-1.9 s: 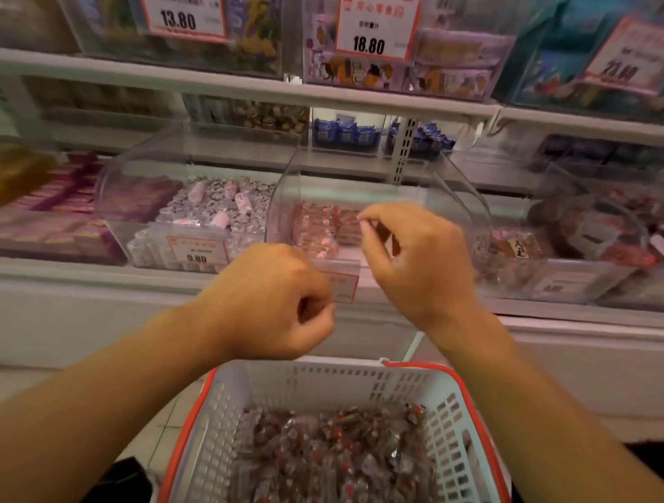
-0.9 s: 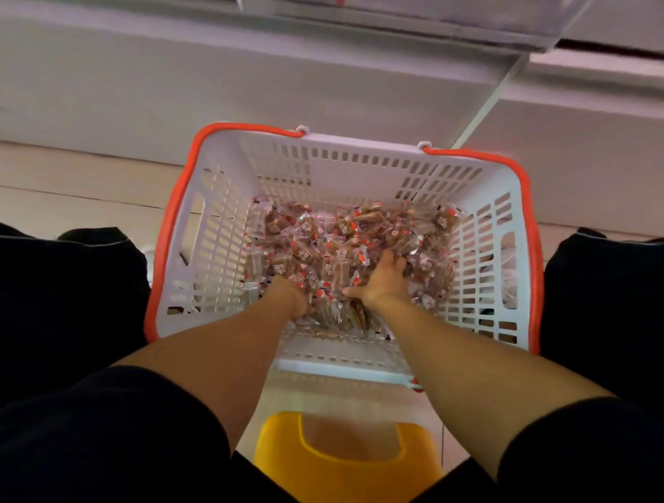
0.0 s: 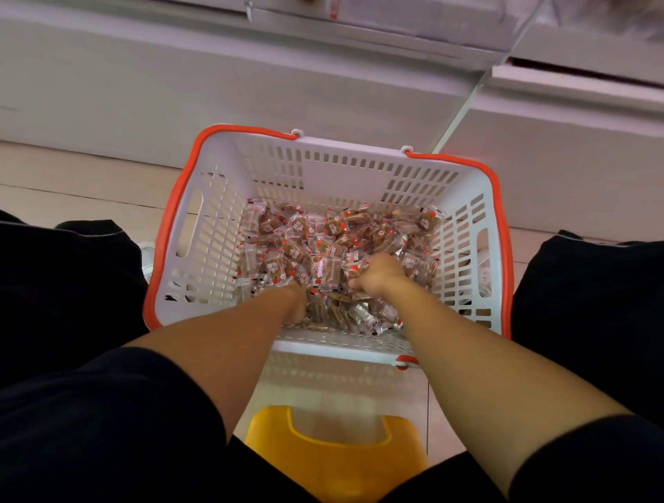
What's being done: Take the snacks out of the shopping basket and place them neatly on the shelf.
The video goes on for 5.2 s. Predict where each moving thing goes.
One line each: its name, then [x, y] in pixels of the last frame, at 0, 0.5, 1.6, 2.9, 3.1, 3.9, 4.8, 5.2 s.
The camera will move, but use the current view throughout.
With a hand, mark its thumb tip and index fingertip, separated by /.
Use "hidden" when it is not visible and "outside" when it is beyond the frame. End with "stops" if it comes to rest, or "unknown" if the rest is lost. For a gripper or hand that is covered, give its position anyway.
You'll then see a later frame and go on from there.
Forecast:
bunch of clear-wrapped brown snacks: hidden [342, 183] hidden outside outside hidden hidden hidden
left hand: [297, 311]/[294, 298] [330, 185]/[347, 195] outside outside outside [297, 271]/[292, 266] [328, 325]/[307, 290] [310, 311]/[302, 305]
right hand: [350, 282]/[363, 283] [362, 187]/[355, 165] outside outside outside [367, 292]/[395, 269] [354, 309]/[367, 303] [362, 290]/[370, 293]

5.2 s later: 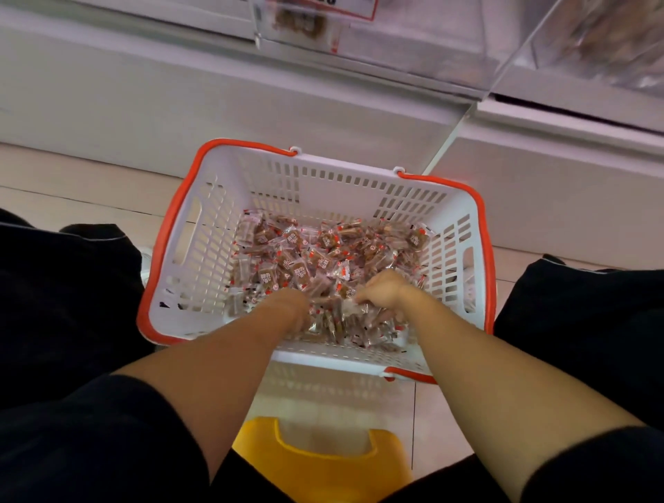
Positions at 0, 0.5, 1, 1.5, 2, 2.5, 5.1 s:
bunch of clear-wrapped brown snacks: hidden [348, 228] outside outside [423, 24] outside hidden
left hand: [301, 322]/[294, 316] [336, 207]/[336, 223] outside outside [426, 74]/outside outside [274, 282]/[260, 290]
right hand: [353, 302]/[360, 306] [374, 222]/[366, 216] outside outside [434, 40]/outside outside [350, 310]/[352, 306]

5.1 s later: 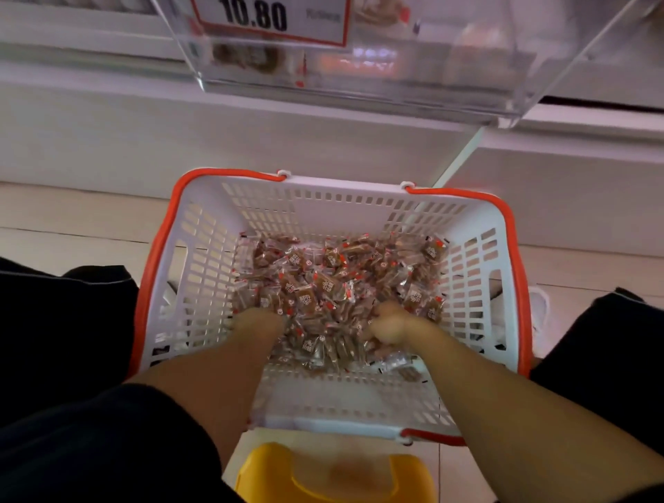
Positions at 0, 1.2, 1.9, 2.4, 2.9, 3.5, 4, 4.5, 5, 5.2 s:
bunch of clear-wrapped brown snacks: hidden [327, 330] [333, 311] [352, 281] outside outside outside outside outside outside
left hand: [278, 308]/[265, 315] [342, 317]/[353, 333] [330, 304]/[350, 310] [329, 274]/[351, 269] [400, 13]/outside outside outside outside outside outside
right hand: [362, 338]/[364, 332] [332, 333]/[343, 300] [374, 337]/[375, 329] [376, 265]/[382, 264] unknown

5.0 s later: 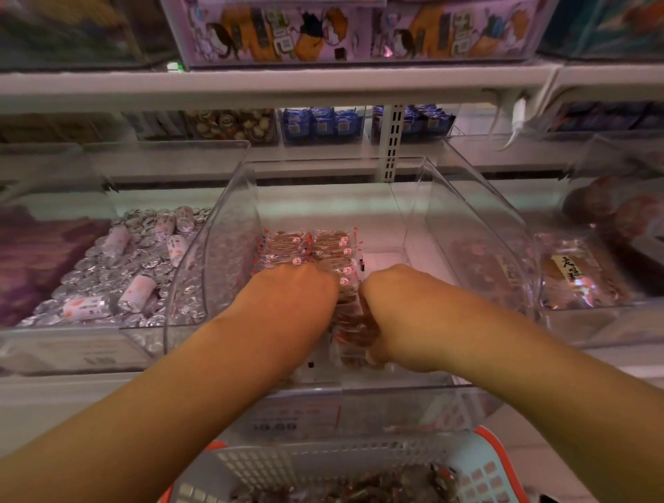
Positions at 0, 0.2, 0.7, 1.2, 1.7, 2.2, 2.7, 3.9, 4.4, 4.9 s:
bunch of clear-wrapped brown snacks: [354, 338] [339, 338] [337, 335] [337, 365] hidden hidden hidden hidden hidden hidden
left hand: [311, 298]/[324, 279] [300, 296]/[302, 266] [335, 323]/[326, 281] [351, 285]/[324, 307] outside outside outside outside outside outside
right hand: [375, 346]/[364, 321] [364, 340]/[359, 269] [335, 359]/[342, 327] [365, 280]/[394, 312] outside outside outside outside outside outside

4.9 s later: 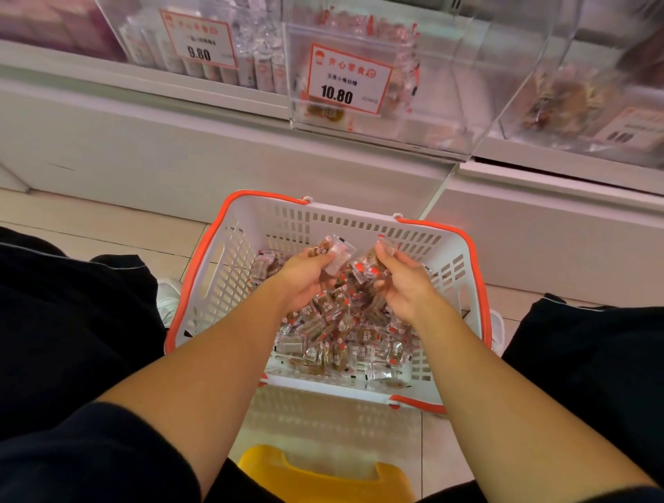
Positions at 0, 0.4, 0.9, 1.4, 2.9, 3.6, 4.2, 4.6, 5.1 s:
bunch of clear-wrapped brown snacks: [350, 261] [356, 265] [348, 263] [351, 270] [374, 211] outside [433, 37] [384, 76] [390, 74]
left hand: [335, 258]/[336, 257] [350, 250]/[365, 253] [356, 268]/[363, 249] [347, 295]/[358, 263] [359, 163]/[364, 188] outside [378, 29]/[388, 34] [377, 38]/[369, 49] [376, 73]/[378, 56]
right hand: [372, 251]/[372, 246] [367, 248]/[376, 242] [360, 249]/[360, 246] [364, 246]/[347, 241] [350, 226]/[360, 196] outside [428, 56]/[426, 38] [394, 92]/[385, 53] [390, 106]/[393, 58]

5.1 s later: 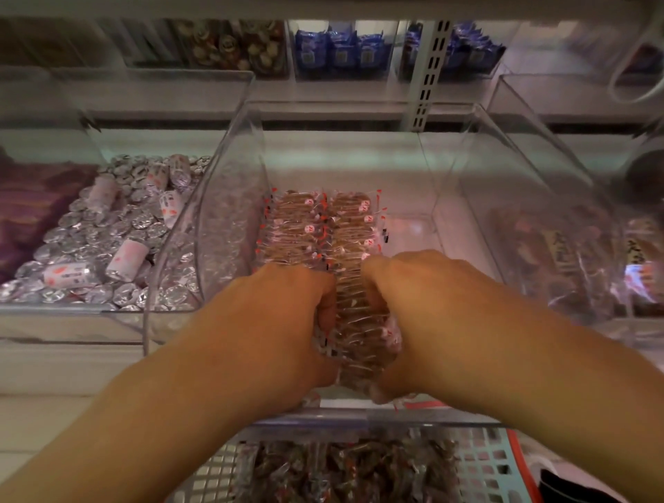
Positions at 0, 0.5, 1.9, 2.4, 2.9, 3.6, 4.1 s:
left hand: [339, 372]/[339, 320] [335, 376]/[335, 320] outside outside outside outside outside
right hand: [371, 403]/[361, 313] [363, 380]/[396, 333] outside outside outside outside outside

